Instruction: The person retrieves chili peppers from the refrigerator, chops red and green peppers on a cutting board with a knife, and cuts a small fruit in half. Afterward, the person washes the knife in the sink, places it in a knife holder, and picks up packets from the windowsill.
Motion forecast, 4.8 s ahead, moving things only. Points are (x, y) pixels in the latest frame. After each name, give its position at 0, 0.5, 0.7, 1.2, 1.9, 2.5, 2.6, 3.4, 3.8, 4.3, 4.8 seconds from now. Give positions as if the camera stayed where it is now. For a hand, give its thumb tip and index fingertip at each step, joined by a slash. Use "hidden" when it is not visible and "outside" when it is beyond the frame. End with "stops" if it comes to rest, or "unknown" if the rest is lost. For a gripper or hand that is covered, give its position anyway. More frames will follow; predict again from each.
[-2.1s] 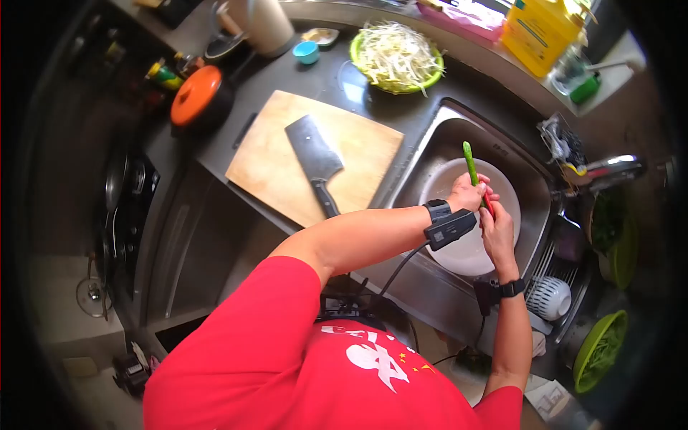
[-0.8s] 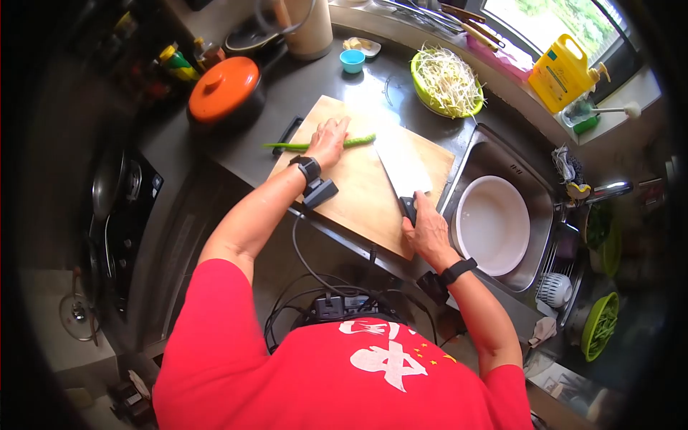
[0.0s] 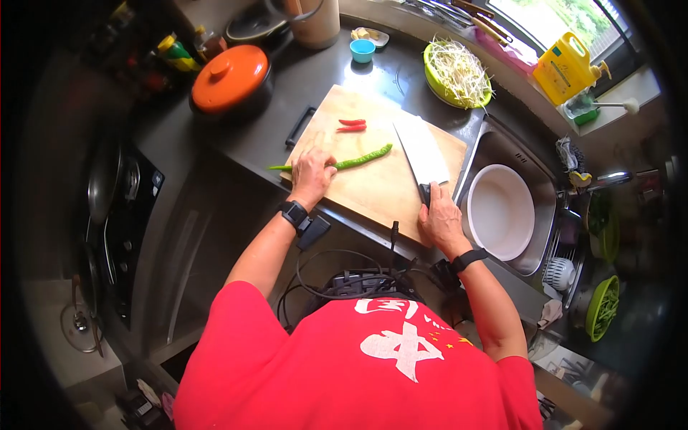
long green chili pepper: (335, 166) (331, 137) (332, 135) hidden hidden hidden hidden hidden hidden hidden hidden
cleaver with black handle: (423, 154) (423, 153) (431, 153) (463, 214) hidden hidden hidden hidden hidden hidden hidden
left hand: (335, 171)/(333, 164) (336, 131)/(337, 132) (338, 132)/(343, 122) (466, 214)/(468, 199) outside outside outside outside outside outside outside
right hand: (426, 207)/(434, 184) (425, 206)/(432, 191) (423, 205)/(437, 192) (494, 362)/(493, 359) outside outside outside outside outside outside outside

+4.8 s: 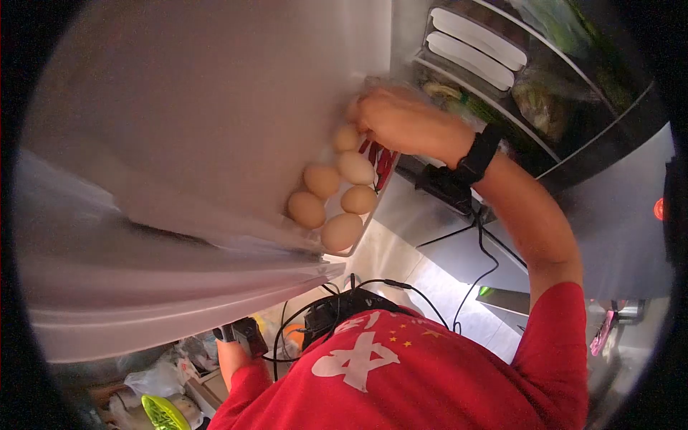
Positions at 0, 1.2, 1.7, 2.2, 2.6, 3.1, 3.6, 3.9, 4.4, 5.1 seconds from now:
single small red chili: hidden (442, 131) (458, 262) (469, 240) (477, 224) (486, 205) (565, 215) (507, 299) outside outside
gray refrigerator door: (204, 177) (196, 135) (217, 107) (423, 56) (440, 42) (434, 41) (434, 41) (434, 41) (434, 41) hidden
left hand: (236, 271)/(236, 260) (239, 279)/(243, 265) (288, 282)/(252, 245) (385, 268)/(374, 196) (459, 215)/(474, 164) (485, 212)/(503, 163) (485, 253)/(497, 244) (496, 291)/(503, 287) outside outside
right hand: (373, 131)/(381, 129) (449, 118)/(422, 120) (459, 267)/(452, 264) (472, 286)/(473, 278) (464, 231)/(478, 238) (486, 202)/(488, 217) (574, 221)/(559, 220) (530, 288)/(516, 275) outside outside

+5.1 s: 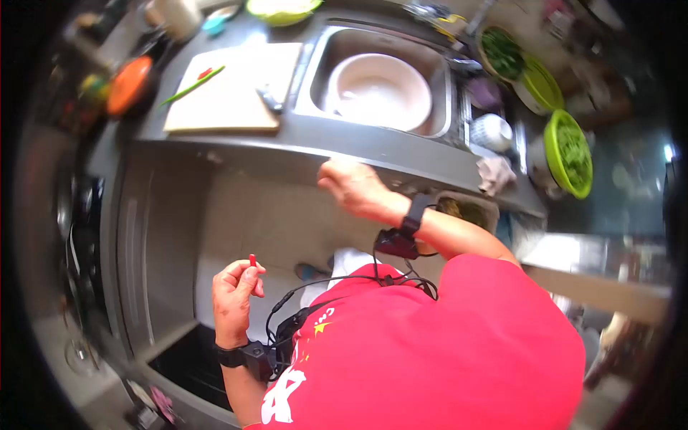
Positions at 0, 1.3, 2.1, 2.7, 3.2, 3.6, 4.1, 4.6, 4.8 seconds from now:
single small red chili: (253, 261) hidden hidden (271, 50) (196, 69) (204, 70) hidden hidden hidden
cleaver with black handle: (254, 80) (254, 80) (254, 80) (254, 80) (254, 80) (262, 66) (260, 67) (238, 66) (232, 71)
left hand: (255, 264)/(263, 271) (244, 118)/(255, 112) (213, 85)/(216, 85) (194, 76)/(196, 76) (186, 75)/(188, 71) (198, 72)/(202, 68) stops
right hand: (323, 185)/(327, 181) (371, 68)/(367, 75) (384, 109)/(388, 110) (269, 48)/(268, 52) (201, 64)/(204, 66) (249, 91)/(253, 72) (254, 88)/(254, 71) (233, 80)/(233, 68) (227, 82)/(228, 71)

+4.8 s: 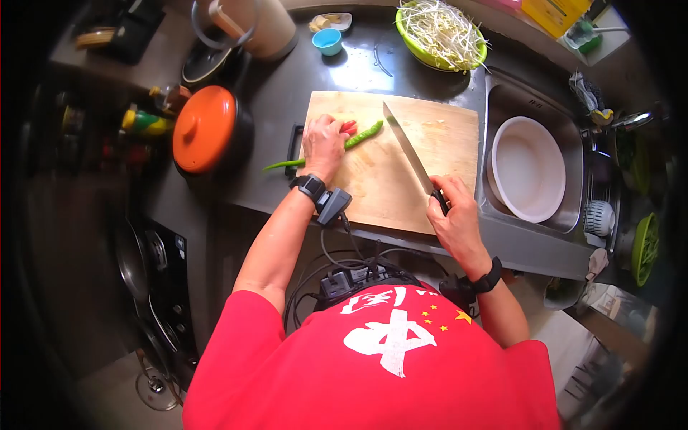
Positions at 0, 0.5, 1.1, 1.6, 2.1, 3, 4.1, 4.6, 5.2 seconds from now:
pair of small red chilies: (348, 128) (343, 120) (384, 135) (386, 138) (386, 141) (385, 135) (392, 141) (393, 155) (394, 141)
cleaver with black handle: (410, 152) (380, 164) (414, 146) (404, 152) (395, 152) (375, 124) (378, 130) (393, 121) (378, 135)
left hand: (346, 133)/(344, 127) (339, 126)/(339, 122) (380, 142)/(384, 133) (382, 144)/(384, 137) (382, 149)/(384, 145) (382, 151)/(385, 149) (379, 149)/(381, 151) (394, 156)/(390, 155) (380, 158)/(381, 159)
right hand: (437, 201)/(434, 180) (412, 205)/(406, 188) (436, 193)/(434, 174) (432, 197)/(429, 179) (431, 202)/(426, 183) (402, 157)/(403, 154) (406, 166)/(407, 162) (424, 157)/(420, 151) (407, 171)/(406, 166)

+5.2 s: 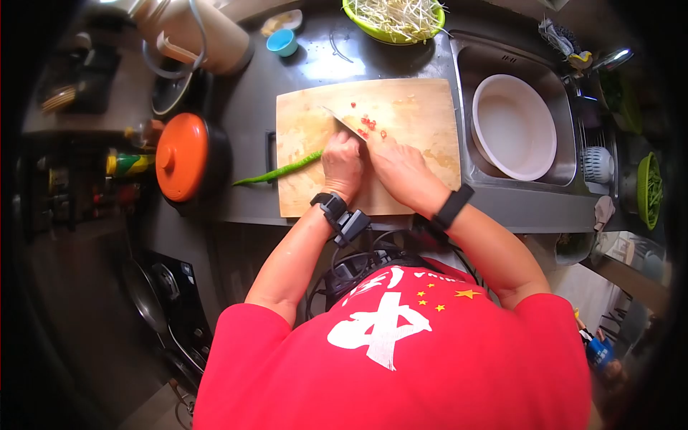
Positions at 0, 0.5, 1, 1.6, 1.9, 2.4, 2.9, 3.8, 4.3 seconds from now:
pair of small red chilies: (367, 127) (371, 131) (367, 130) (368, 127) (366, 123) (367, 128) (366, 125) (357, 145) (367, 128)
cleaver with black handle: (348, 125) (368, 133) (353, 139) (360, 140) (339, 122) (359, 141) (336, 125) (342, 115) (356, 131)
right hand: (383, 155)/(381, 151) (409, 164)/(407, 158) (393, 172)/(390, 164) (400, 170)/(399, 164) (375, 152)/(372, 145) (399, 168)/(396, 162) (375, 148)/(372, 142) (372, 138)/(372, 132) (392, 159)/(389, 152)

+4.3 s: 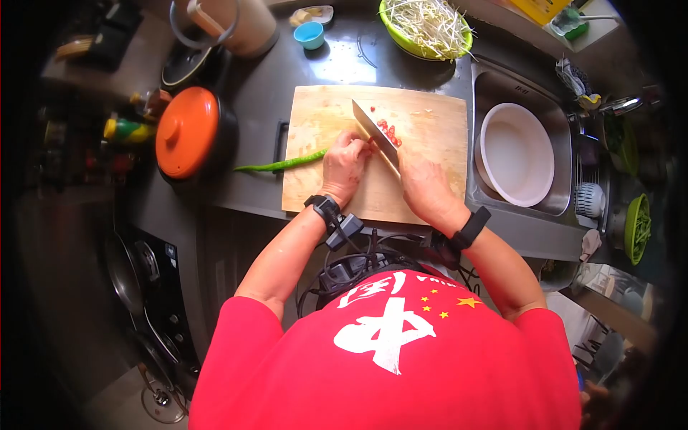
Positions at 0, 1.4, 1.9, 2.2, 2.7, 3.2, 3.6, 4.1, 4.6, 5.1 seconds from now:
long green chili pepper: (299, 161) (299, 161) (299, 161) (299, 161) (299, 161) (299, 161) (299, 161) (299, 159) (293, 165) (325, 176)
pair of small red chilies: (387, 133) (384, 135) (385, 134) (386, 134) (385, 133) (385, 132) (381, 137) (368, 142) (369, 133) (373, 139)
cleaver with black handle: (376, 134) (371, 146) (373, 115) (369, 141) (369, 116) (354, 128) (410, 110) (366, 123) (388, 165) (368, 150)
left hand: (367, 150)/(369, 148) (364, 150)/(363, 150) (365, 152)/(364, 149) (361, 152)/(362, 151) (360, 153)/(361, 151) (359, 152)/(359, 150) (337, 147)/(340, 142) (308, 166)/(306, 154) (298, 169)/(298, 163) (325, 188)/(319, 167)
right hand: (407, 167)/(405, 160) (403, 175)/(402, 170) (393, 148)/(399, 139) (400, 172)/(399, 166) (392, 148)/(397, 137) (384, 162)/(383, 155) (428, 147)/(431, 137) (396, 158)/(395, 152) (427, 186)/(429, 179) (397, 182)/(398, 175)

